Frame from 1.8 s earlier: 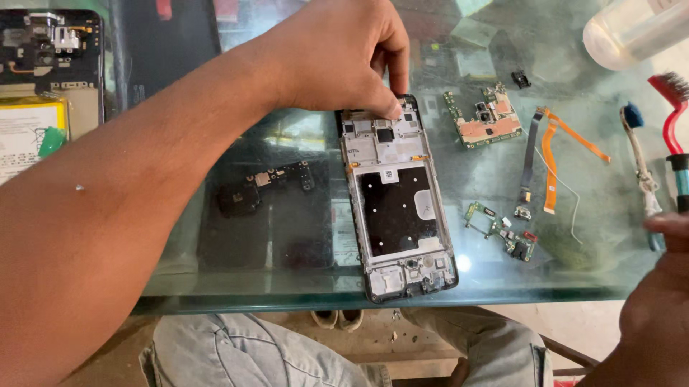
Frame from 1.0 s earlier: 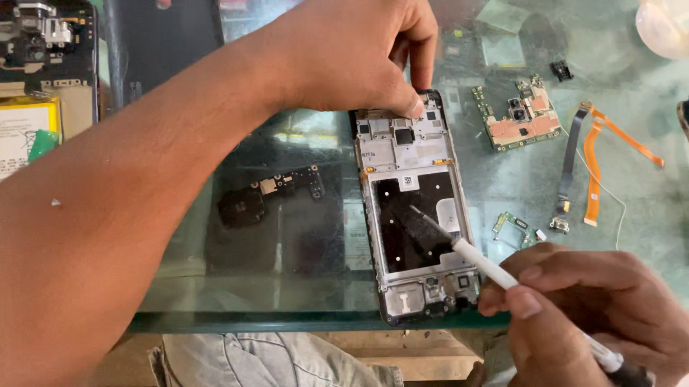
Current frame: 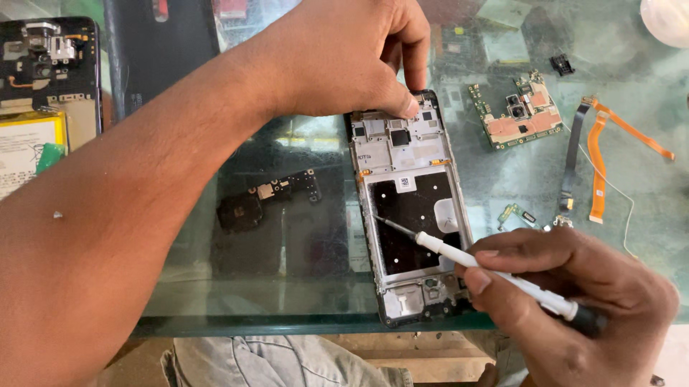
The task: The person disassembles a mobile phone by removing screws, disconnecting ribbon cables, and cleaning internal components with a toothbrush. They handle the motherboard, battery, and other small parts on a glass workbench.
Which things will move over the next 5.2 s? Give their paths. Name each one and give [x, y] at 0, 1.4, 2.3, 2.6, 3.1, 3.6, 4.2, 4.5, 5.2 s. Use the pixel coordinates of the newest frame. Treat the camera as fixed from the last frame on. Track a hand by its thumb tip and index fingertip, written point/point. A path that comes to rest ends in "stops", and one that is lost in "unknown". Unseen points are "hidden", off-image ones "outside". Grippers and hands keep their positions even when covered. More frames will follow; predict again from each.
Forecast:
white precision screwdriver with black cap: [491, 272] [485, 263] [484, 262] [485, 267] [479, 251] [475, 251] stops
right hand: [483, 274]/[492, 263] [478, 267]/[485, 255] [473, 266]/[483, 257] [475, 267]/[483, 256] [474, 261]/[483, 249] [470, 261]/[479, 248] [469, 265]/[477, 251] [470, 259]/[481, 248] [465, 258]/[477, 247]

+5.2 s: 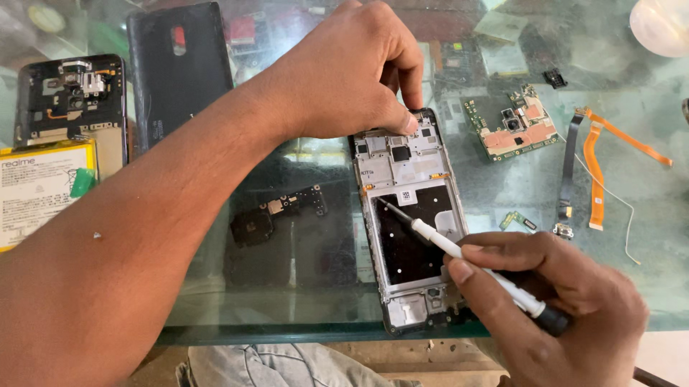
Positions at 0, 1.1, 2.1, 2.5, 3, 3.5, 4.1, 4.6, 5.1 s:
white precision screwdriver with black cap: [474, 263] [472, 268] [471, 268] [487, 279] [486, 284] [471, 266] [481, 271] [477, 274] [491, 285]
right hand: [465, 266]/[477, 255] [460, 263]/[471, 253] [467, 276]/[474, 266] [477, 284]/[483, 269] [477, 288]/[484, 273] [477, 285]/[481, 270] [482, 290]/[490, 276] stops

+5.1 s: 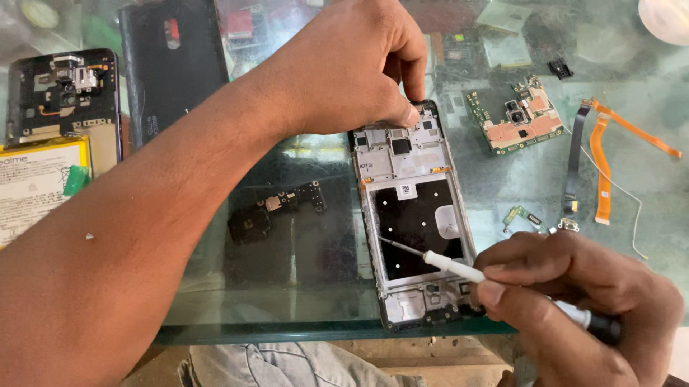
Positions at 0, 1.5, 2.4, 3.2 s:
white precision screwdriver with black cap: [497, 284] [499, 291] [517, 309] [508, 296]
right hand: [490, 291]/[498, 277] [492, 300]/[502, 294] [498, 302]/[508, 299] [512, 313]/[528, 311]

